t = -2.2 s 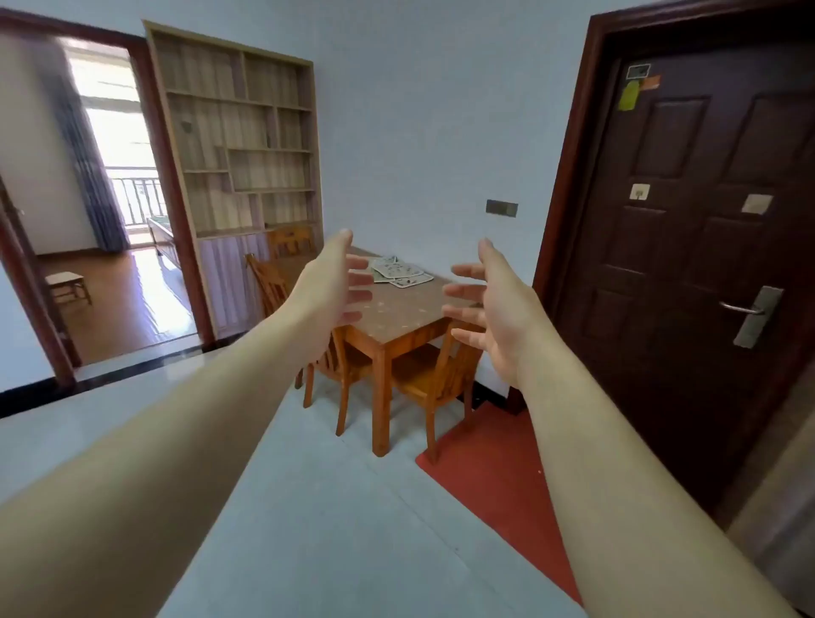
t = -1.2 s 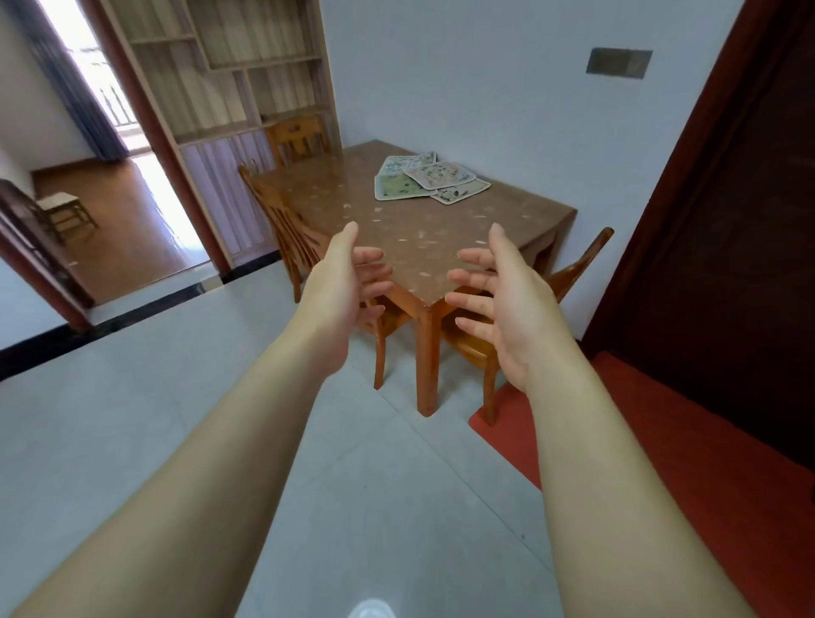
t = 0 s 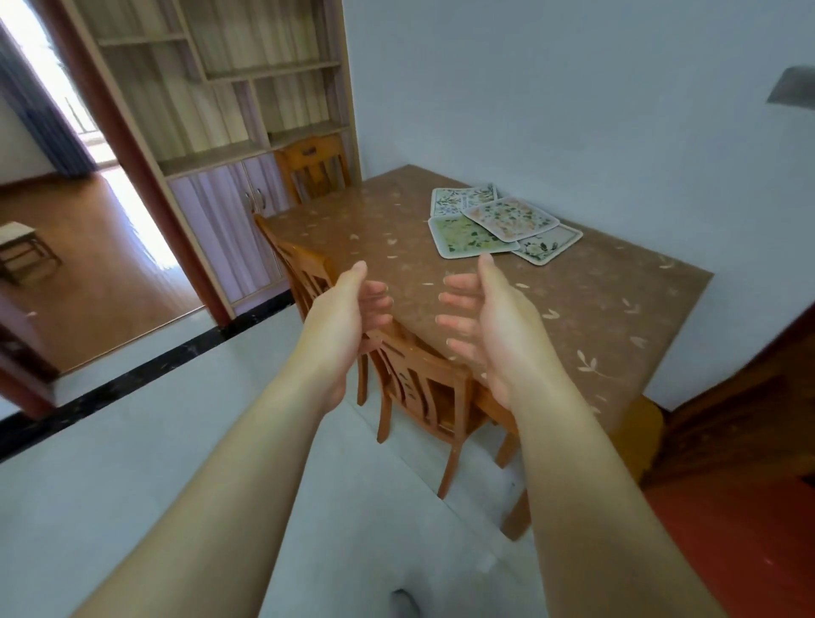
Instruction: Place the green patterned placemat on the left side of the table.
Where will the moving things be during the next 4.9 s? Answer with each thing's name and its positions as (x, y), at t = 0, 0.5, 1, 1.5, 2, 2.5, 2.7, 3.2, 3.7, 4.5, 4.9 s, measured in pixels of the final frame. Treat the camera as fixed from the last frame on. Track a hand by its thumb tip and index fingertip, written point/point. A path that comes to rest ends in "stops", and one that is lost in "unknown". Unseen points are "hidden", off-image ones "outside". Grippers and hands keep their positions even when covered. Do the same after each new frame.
left hand: (359, 263)/(390, 287) (300, 187)/(323, 208) (251, 145)/(270, 162) (312, 148)/(321, 160) (382, 147)/(386, 159) (423, 165)/(426, 174) (433, 174)/(435, 183) (446, 194)/(448, 208) (455, 196)/(454, 210) (454, 197)/(449, 216) (441, 200)/(436, 219)
right hand: (485, 254)/(442, 278) (387, 190)/(364, 212) (310, 145)/(298, 167) (356, 153)/(344, 168) (417, 155)/(404, 164) (445, 174)/(435, 182) (453, 187)/(444, 194) (468, 214)/(462, 222) (485, 241)/(480, 249) (482, 247)/(468, 246) (476, 250)/(462, 251)

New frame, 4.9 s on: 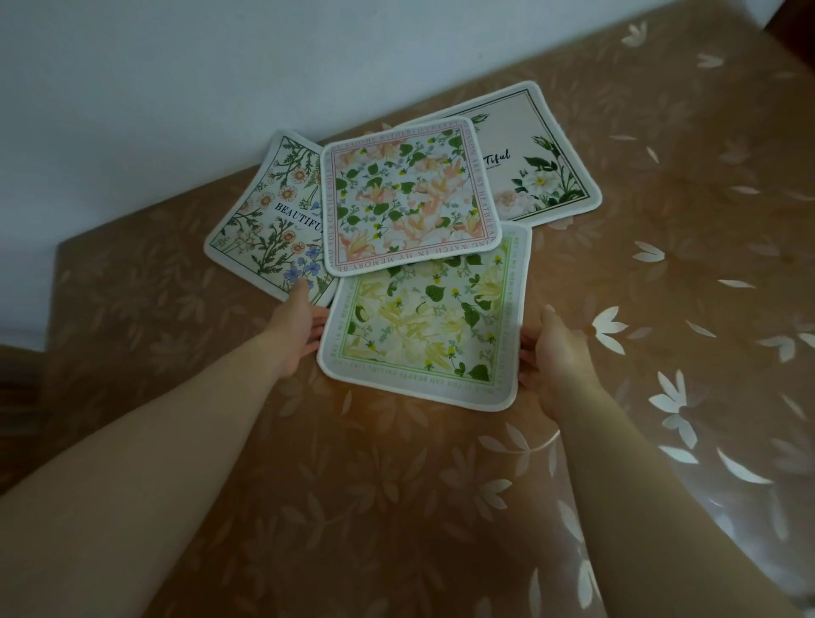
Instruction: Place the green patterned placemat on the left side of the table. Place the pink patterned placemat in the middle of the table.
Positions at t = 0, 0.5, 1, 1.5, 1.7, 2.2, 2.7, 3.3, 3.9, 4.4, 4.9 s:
green floral placemat: (425, 312) (400, 380) (333, 464) (306, 503) (303, 515) (306, 535) (310, 555) (310, 563) (311, 561) stops
left hand: (305, 279)/(337, 315) (273, 375)/(308, 398) (187, 497)/(237, 520) (141, 571)/(179, 549) (142, 590)/(202, 579) outside outside outside outside (198, 556)/(257, 558) (293, 382)/(341, 388)
right hand: (546, 310)/(513, 335) (526, 376)/(495, 407) (453, 463)/(430, 484) (414, 501)/(395, 526) (411, 515)/(390, 540) (420, 530)/(390, 560) (419, 565)/(396, 587) (418, 577)/(395, 598) (423, 568)/(400, 594) (429, 486)/(409, 505) (482, 342)/(462, 361)

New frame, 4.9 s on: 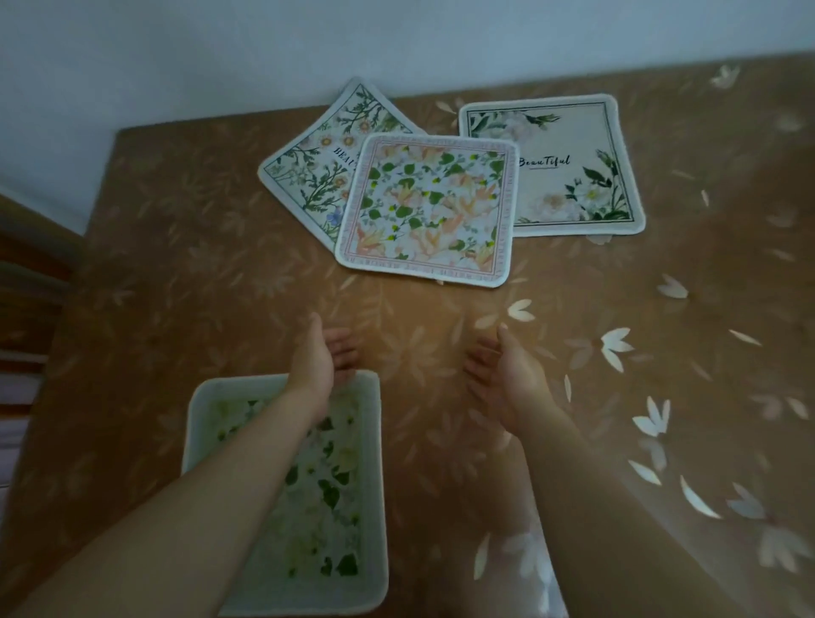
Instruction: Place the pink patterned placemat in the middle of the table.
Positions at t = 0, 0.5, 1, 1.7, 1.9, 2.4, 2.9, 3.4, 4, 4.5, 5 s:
pink floral placemat: (429, 206) (429, 206) (429, 207) (437, 225) (449, 247) (476, 323) (546, 361) (666, 389) (685, 442) (681, 463) (666, 456)
left hand: (316, 316)/(355, 335) (307, 225)/(343, 246) (351, 254)/(363, 258) (363, 288)/(374, 294) (373, 315)/(385, 322) (392, 403)/(405, 410) (467, 447)/(478, 458) (610, 498)/(622, 507) (631, 566)/(642, 573) (635, 602)/(646, 613) (613, 591)/(602, 584)
right hand: (497, 328)/(472, 341) (539, 260)/(511, 276) (493, 277)/(479, 284) (508, 296)/(497, 302) (529, 317)/(517, 324) (574, 404)/(559, 415) (675, 457)/(655, 465) outside outside outside outside

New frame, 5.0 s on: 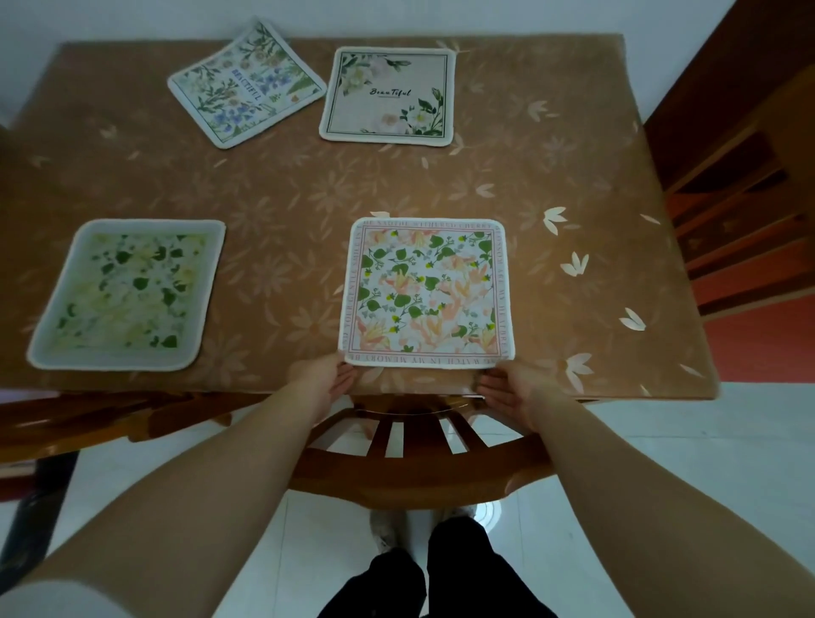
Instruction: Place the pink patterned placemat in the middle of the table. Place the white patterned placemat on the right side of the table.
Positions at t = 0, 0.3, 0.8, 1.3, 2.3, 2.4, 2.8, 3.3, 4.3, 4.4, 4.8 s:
left hand: (349, 353)/(352, 360) (338, 349)/(340, 352) (305, 327)/(339, 334) (303, 333)/(332, 350) (305, 329)/(335, 345) (305, 330)/(336, 344) (298, 311)/(326, 329) (408, 276)/(440, 301) (573, 174)/(599, 193) (554, 164)/(581, 179) (461, 148)/(484, 166)
right hand: (496, 364)/(485, 373) (523, 349)/(514, 358) (528, 330)/(510, 341) (517, 333)/(506, 340) (522, 330)/(503, 339) (522, 330)/(502, 340) (520, 324)/(503, 334) (606, 289)/(574, 304) (726, 148)/(688, 174) (694, 130)/(657, 159) (566, 114)/(544, 144)

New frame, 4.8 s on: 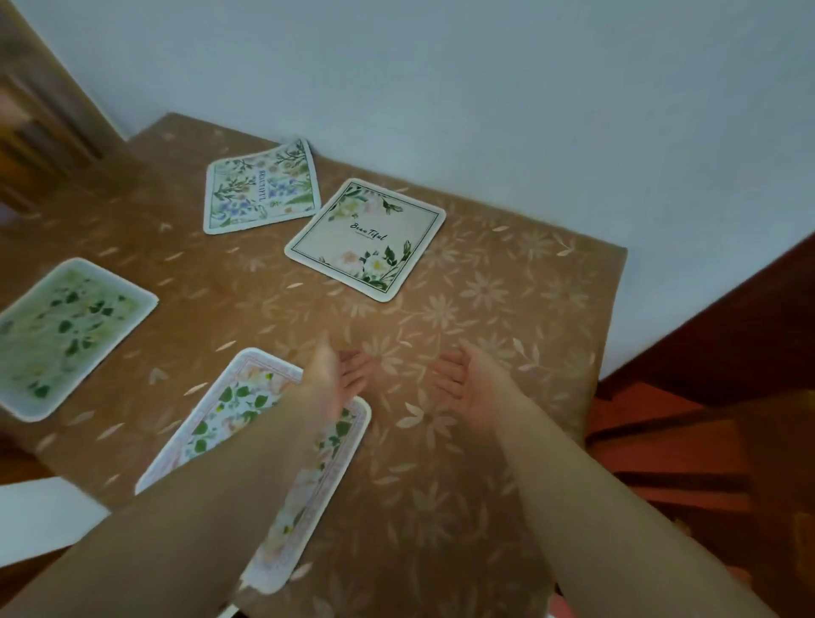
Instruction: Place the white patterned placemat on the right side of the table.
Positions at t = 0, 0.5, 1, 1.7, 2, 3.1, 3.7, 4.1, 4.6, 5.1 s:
white rose-patterned placemat: (368, 234) (368, 234) (368, 234) (373, 233) (374, 233) (444, 328) (492, 383) (505, 399) (497, 408) (496, 413)
left hand: (331, 334)/(366, 353) (342, 290)/(367, 312) (343, 284)/(371, 301) (338, 287)/(375, 298) (339, 286)/(374, 299) (402, 376)/(408, 387) (507, 454)/(512, 460) (488, 501)/(494, 506) (478, 524)/(474, 530) (540, 533)/(542, 536)
right hand: (454, 341)/(432, 357) (431, 285)/(416, 302) (418, 275)/(403, 294) (391, 288)/(385, 295) (393, 292)/(390, 295) (503, 396)/(498, 405) (608, 411)/(601, 413) (627, 415)/(630, 420) (613, 413)/(613, 416) (586, 371)/(579, 377)

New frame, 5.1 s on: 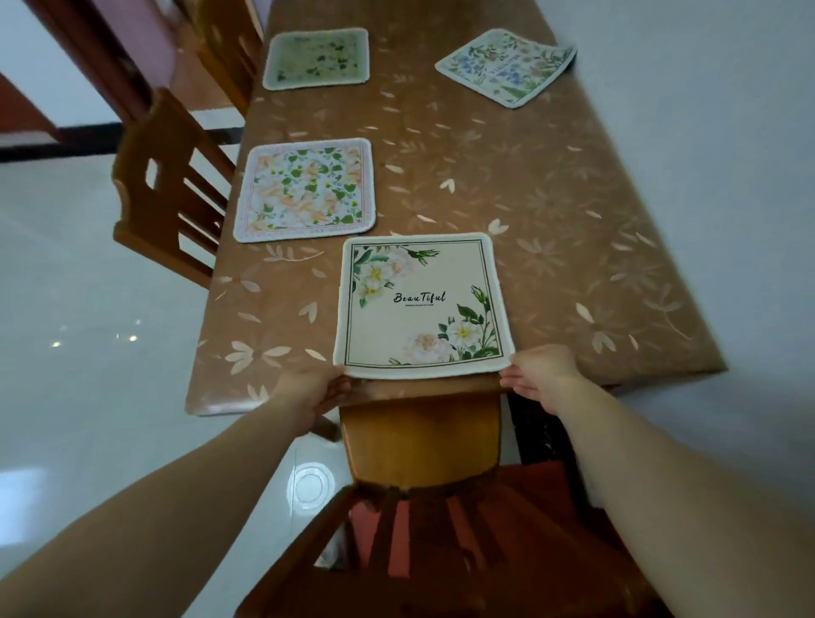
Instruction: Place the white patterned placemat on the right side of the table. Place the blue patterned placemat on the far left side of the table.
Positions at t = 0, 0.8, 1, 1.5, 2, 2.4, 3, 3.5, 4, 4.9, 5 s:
left hand: (344, 368)/(343, 371) (355, 371)/(354, 372) (355, 376)/(355, 378) (353, 378)/(355, 378) (354, 377)/(354, 378) (347, 379)/(349, 382) (316, 342)/(335, 363) outside/(54, 321) outside (33, 97)/(77, 137) (44, 79)/(86, 120)
right hand: (512, 360)/(506, 361) (519, 358)/(516, 361) (522, 363)/(520, 363) (519, 358)/(516, 358) (520, 359)/(517, 360) (519, 359)/(516, 359) (471, 315)/(465, 332) (174, 240)/(202, 258) outside/(21, 326) (144, 124)/(162, 152) (147, 104)/(167, 135)

